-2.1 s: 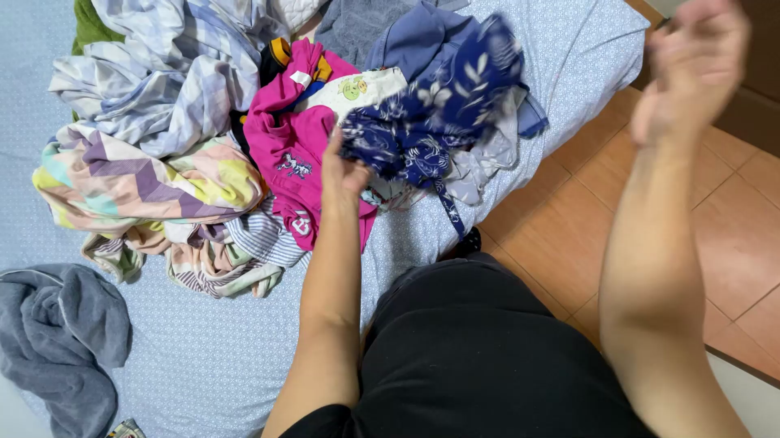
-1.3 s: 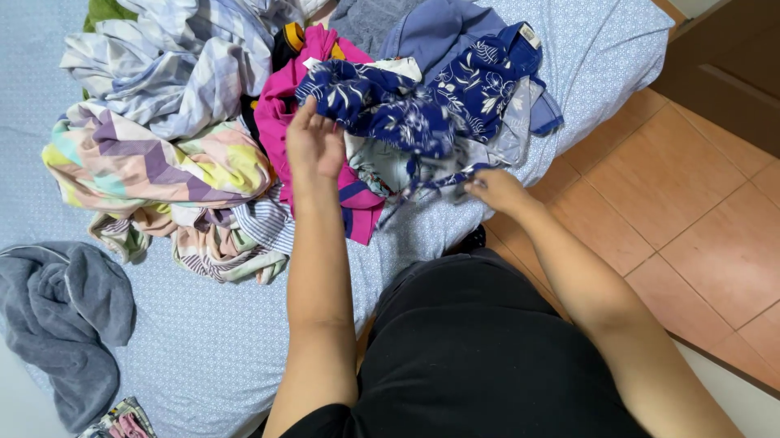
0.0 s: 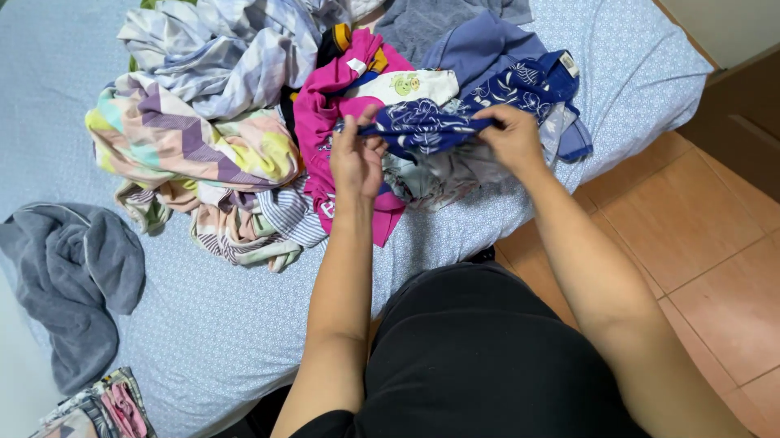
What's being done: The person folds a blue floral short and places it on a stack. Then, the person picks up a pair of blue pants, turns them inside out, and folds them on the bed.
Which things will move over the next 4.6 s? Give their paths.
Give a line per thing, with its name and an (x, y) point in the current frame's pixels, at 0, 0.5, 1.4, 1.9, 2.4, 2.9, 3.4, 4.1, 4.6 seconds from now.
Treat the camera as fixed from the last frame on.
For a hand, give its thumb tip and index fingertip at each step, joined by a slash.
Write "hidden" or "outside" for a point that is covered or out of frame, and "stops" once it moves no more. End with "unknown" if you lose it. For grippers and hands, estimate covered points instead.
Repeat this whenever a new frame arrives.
navy blue floral pants: (439, 122) (466, 153) (482, 125) (487, 181) (492, 172) (486, 176) (480, 186) stops
left hand: (352, 114)/(360, 118) (406, 122)/(413, 122) (369, 104)/(368, 94) (466, 180)/(454, 145) (462, 184)/(461, 145) (467, 179)/(471, 157) (466, 185)/(464, 173) (456, 191)/(441, 182) (460, 195)/(449, 181)
right hand: (480, 133)/(473, 118) (457, 99)/(464, 97) (604, 59)/(602, 59) (492, 150)/(486, 136) (504, 161)/(500, 152) (503, 158)/(494, 147) (502, 162)/(490, 150) (489, 171)/(479, 158) (500, 162)/(489, 144)

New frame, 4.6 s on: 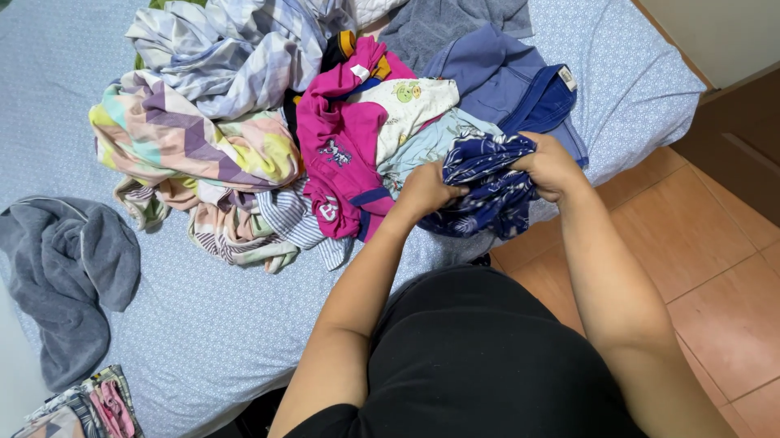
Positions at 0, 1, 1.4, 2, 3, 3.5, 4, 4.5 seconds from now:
navy blue floral pants: (487, 185) (483, 181) (470, 182) (510, 150) (562, 221) (640, 296) (633, 327) (598, 279)
left hand: (465, 195)/(456, 181) (454, 175)/(481, 158) (445, 153)/(474, 151) (388, 138)/(407, 142) (565, 164)/(612, 147) (633, 209)/(631, 197) (602, 221)/(638, 222) (619, 212)/(617, 202)
right hand: (507, 164)/(498, 146) (498, 168)/(504, 139) (492, 154)/(483, 174) (731, 119)/(772, 108) (615, 247)/(628, 237) outside (740, 400)/(771, 384) (723, 336)/(730, 339)

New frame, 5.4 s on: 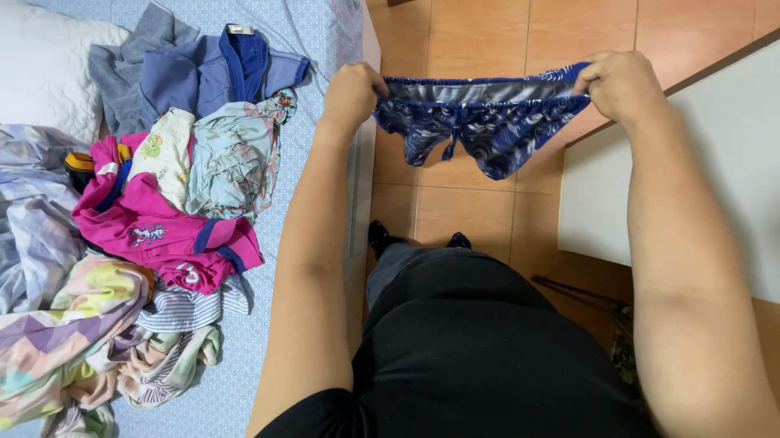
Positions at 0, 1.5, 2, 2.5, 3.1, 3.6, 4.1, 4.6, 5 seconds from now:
navy blue floral pants: (481, 122) (488, 102) (505, 67) (477, 89) (493, 81) (501, 92) (469, 124) (421, 175) (383, 263)
left hand: (367, 91)/(384, 89) (378, 74)/(365, 64) (383, 31)/(358, 31) outside (490, 73)/(499, 12) (461, 85)/(436, 64) (464, 185)/(464, 160) (443, 238)/(423, 226) (363, 287)/(331, 270)
right hand: (600, 88)/(578, 90) (620, 54)/(635, 46) outside/(687, 6) (470, 28)/outside (504, 35)/(535, 12) (522, 36)/(550, 11) (473, 98)/(487, 78) (433, 143)/(431, 133) (390, 205)/(368, 186)

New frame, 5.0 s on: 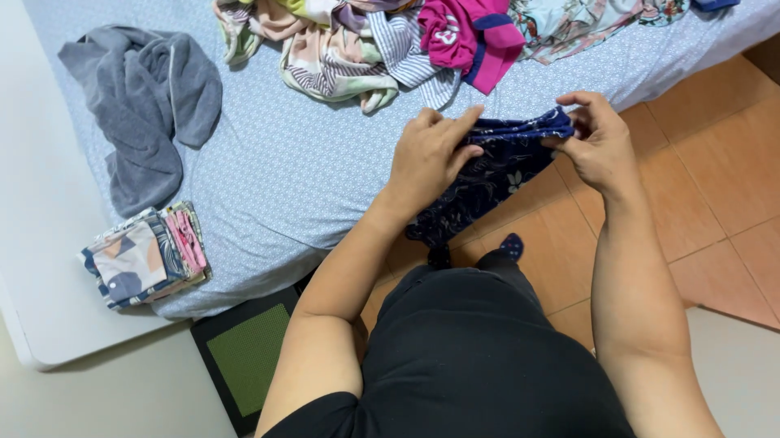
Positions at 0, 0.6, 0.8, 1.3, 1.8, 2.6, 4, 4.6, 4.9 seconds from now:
navy blue floral pants: (500, 164) (515, 175) (525, 165) (463, 155) (439, 135) (320, 102) (356, 166) (352, 185) (355, 186)
left hand: (479, 155)/(483, 114) (512, 181)/(529, 134) (520, 148)/(520, 133) (448, 119)/(430, 103) (405, 84)/(407, 79) (184, 65)/(192, 58) (288, 222)/(302, 223) (276, 255)/(280, 259) (300, 218)/(281, 215)
right hand: (548, 139)/(559, 105) (518, 173)/(517, 158) (533, 172)/(536, 147) (482, 181)/(487, 142) (387, 244)/(376, 231) (455, 106)/(426, 93) (471, 151)/(496, 139) (482, 148)/(491, 137) (462, 129)/(466, 107)

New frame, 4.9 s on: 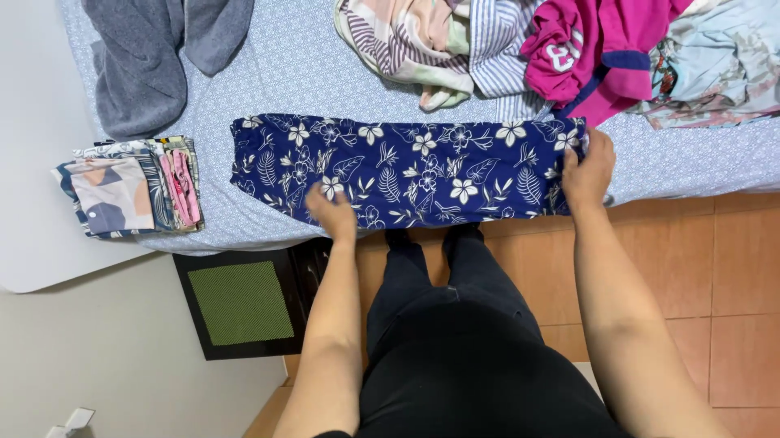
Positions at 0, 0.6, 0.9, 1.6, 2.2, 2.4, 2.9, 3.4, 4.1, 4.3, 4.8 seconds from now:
navy blue floral pants: (412, 170) (392, 179) (391, 172) (387, 175) (389, 178) (397, 180) (401, 178) (391, 177) (421, 175) (438, 181) (456, 185)
left hand: (338, 191)/(316, 182) (443, 196)/(441, 163) (470, 180)/(463, 185) (495, 211)/(490, 211) (502, 214)/(507, 212) (506, 212)/(515, 209) (506, 203)/(514, 207) (513, 154)/(519, 153) (369, 143)/(357, 121) (349, 150)/(331, 125) (293, 185)/(273, 202)
right hand: (569, 152)/(589, 128) (553, 146)/(559, 132) (518, 200)/(522, 193) (556, 171)/(563, 167) (557, 130)/(568, 132) (563, 162)/(579, 161) (562, 219)/(566, 231) (549, 172)/(554, 165) (603, 162)/(611, 150) (505, 175)/(506, 167) (423, 177)/(426, 146)

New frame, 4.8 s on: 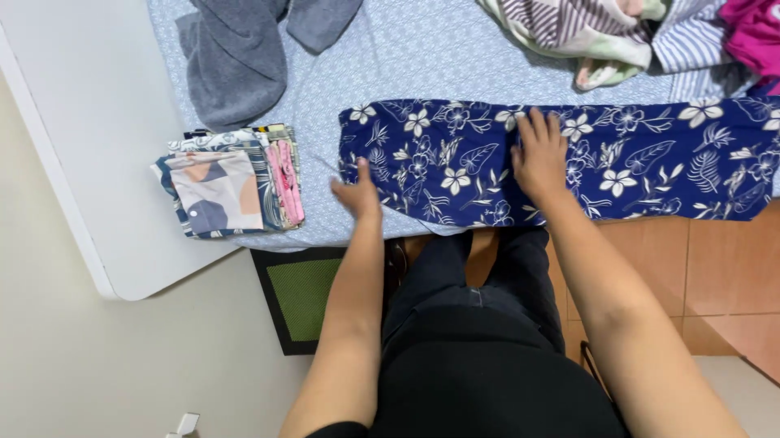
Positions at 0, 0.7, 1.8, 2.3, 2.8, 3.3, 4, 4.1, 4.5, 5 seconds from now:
navy blue floral pants: (555, 162) (504, 148) outside (443, 45) (464, 81) (479, 163) (438, 115) (438, 110) (442, 109) (363, 93)
left hand: (365, 158)/(338, 176) (397, 173)/(407, 161) outside (414, 158)/(397, 139) (431, 196)/(422, 176) (434, 271)/(423, 254) (402, 114)/(389, 102) (402, 121)/(390, 104) (402, 122)/(371, 113) (312, 87)/(303, 85)
right hand: (513, 152)/(521, 117) (521, 109)/(520, 114) unknown

